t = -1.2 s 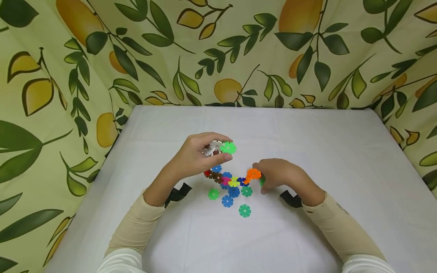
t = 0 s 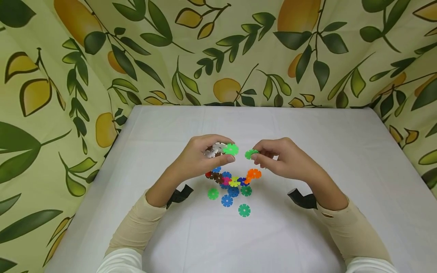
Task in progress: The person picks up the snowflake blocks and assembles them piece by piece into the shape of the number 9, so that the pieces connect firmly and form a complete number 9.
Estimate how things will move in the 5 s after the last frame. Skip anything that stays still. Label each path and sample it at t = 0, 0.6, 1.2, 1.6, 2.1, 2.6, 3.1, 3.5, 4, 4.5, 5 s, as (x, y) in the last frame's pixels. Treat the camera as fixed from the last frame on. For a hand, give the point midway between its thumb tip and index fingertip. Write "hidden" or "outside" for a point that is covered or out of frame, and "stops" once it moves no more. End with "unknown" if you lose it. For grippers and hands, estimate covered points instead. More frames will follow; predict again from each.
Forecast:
multicolored snowflake block assembly: (224, 171) (227, 174) (228, 177) (229, 174) (221, 163) (220, 162) (220, 162) (219, 162) (217, 167) (218, 163) (221, 166)
light green snowflake block: (251, 154) (249, 158) (245, 159) (242, 156) (231, 152) (231, 151) (230, 151) (229, 151) (224, 148) (223, 147) (229, 150)
light green snowflake block: (213, 193) (213, 193) (213, 193) (213, 193) (213, 193) (213, 193) (213, 193) (211, 213) (226, 219) (230, 200) (238, 159)
dark green snowflake block: (244, 210) (244, 210) (244, 210) (244, 210) (244, 210) (244, 198) (246, 193) (247, 189) stops
left hand: (235, 154) (241, 163) (243, 166) (240, 162) (229, 156) (229, 156) (229, 156) (228, 156) (222, 155) (223, 151) (229, 153)
right hand: (256, 161) (252, 167) (249, 167) (243, 164) (257, 189) (247, 202) (223, 199) (222, 222) (230, 224) (235, 201) (243, 158)

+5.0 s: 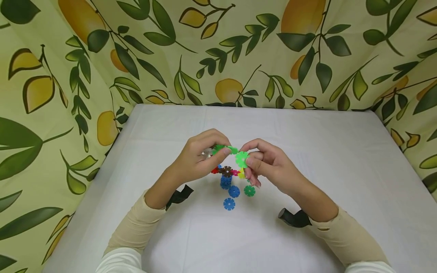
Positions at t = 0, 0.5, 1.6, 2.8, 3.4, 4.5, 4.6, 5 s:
multicolored snowflake block assembly: (224, 166) (227, 167) (233, 173) (234, 171) (237, 157) (241, 165) (241, 165) (241, 170)
light green snowflake block: (232, 150) (235, 155) (238, 158) hidden hidden hidden hidden hidden
light green snowflake block: (242, 159) (245, 161) (249, 165) (244, 163) (227, 126) (244, 146) (244, 147) (244, 151)
left hand: (232, 154) (235, 157) (239, 160) (239, 161) (216, 129) (243, 147) (244, 148) (245, 152)
right hand: (246, 159) (249, 161) (252, 164) (250, 161) (258, 142) (254, 156) (254, 157) (257, 161)

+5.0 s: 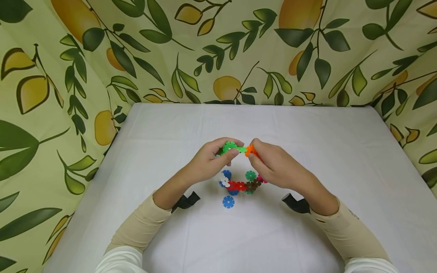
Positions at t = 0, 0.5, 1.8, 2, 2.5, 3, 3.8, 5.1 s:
multicolored snowflake block assembly: (240, 168) (240, 170) (240, 165) (239, 169) (242, 176) (240, 173) (237, 157) (241, 166)
light green snowflake block: (241, 149) (242, 151) (233, 149) (237, 154) (245, 160) (243, 156) (229, 140) (239, 154)
left hand: (243, 150) (244, 152) (239, 153) (243, 157) (250, 164) (248, 161) (234, 144) (245, 157)
right hand: (255, 159) (253, 158) (259, 148) (257, 152) (253, 150) (254, 147) (260, 142) (252, 153)

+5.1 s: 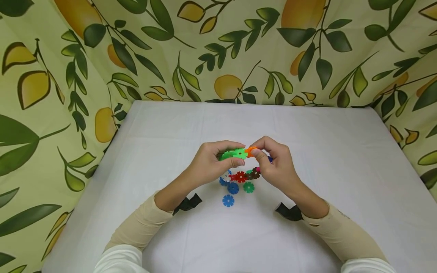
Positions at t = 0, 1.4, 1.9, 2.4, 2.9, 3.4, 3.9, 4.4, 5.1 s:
multicolored snowflake block assembly: (242, 165) (238, 156) (238, 151) (232, 157) (229, 150) (206, 130) (213, 131) (221, 130) (224, 131)
dark green snowflake block: (249, 187) (249, 187) (249, 187) (249, 187) (249, 187) (249, 187) (247, 184) (245, 180) (247, 150)
left hand: (247, 156) (230, 131) (250, 160) (254, 160) (244, 152) (215, 121) (224, 124) (227, 125) (237, 137)
right hand: (253, 152) (257, 138) (255, 136) (248, 143) (251, 140) (242, 177) (249, 189) (250, 184) (253, 159)

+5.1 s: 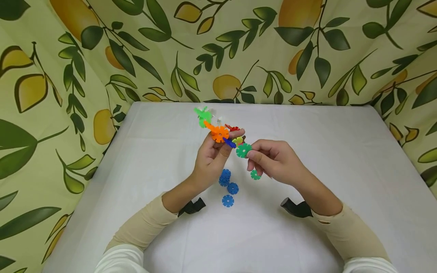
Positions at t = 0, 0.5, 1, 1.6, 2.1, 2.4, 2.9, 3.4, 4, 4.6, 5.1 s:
multicolored snowflake block assembly: (221, 132) (219, 138) (217, 140) (225, 143) (219, 143) (230, 148) (219, 156) (218, 160) (219, 163) (219, 156) (222, 154)
dark green snowflake block: (244, 151) (241, 155) (240, 157) (232, 151) (222, 144) (234, 147) (234, 150) (239, 156) (242, 161) (239, 151) (232, 141)
dark green snowflake block: (256, 174) (256, 174) hidden hidden (255, 174) (256, 175) (252, 174) (256, 162) (253, 161) (248, 154) (240, 141)
left hand: (234, 137) (234, 148) (235, 153) (233, 140) (227, 136) (235, 138) (231, 146) (242, 153) (245, 157) (239, 148) (233, 146)
right hand: (251, 160) (247, 164) (245, 167) (244, 178) (259, 175) (262, 178) (260, 183) (266, 173) (258, 174) (251, 171) (240, 167)

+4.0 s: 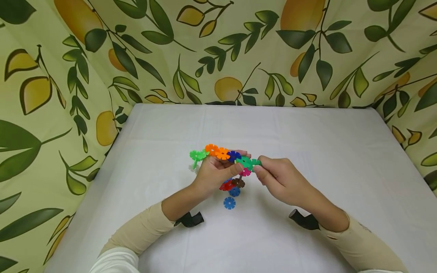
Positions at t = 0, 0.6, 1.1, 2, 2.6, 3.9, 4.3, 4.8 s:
multicolored snowflake block assembly: (221, 165) (221, 158) (224, 156) (239, 172) (219, 189) (208, 187) (214, 180) (212, 181)
dark green snowflake block: (244, 163) (241, 153) (233, 143) (229, 144) hidden hidden hidden hidden
dark green snowflake block: (255, 163) (250, 156) (242, 143) (234, 137) (232, 157) (226, 157) stops
blue snowflake block: (229, 202) (229, 202) (229, 202) (229, 202) (229, 202) (231, 201) (236, 194) (239, 157)
left hand: (247, 159) (241, 150) (235, 148) unknown
right hand: (260, 177) (252, 173) (242, 169) (251, 158) (238, 187) (232, 204) (238, 199) (243, 167)

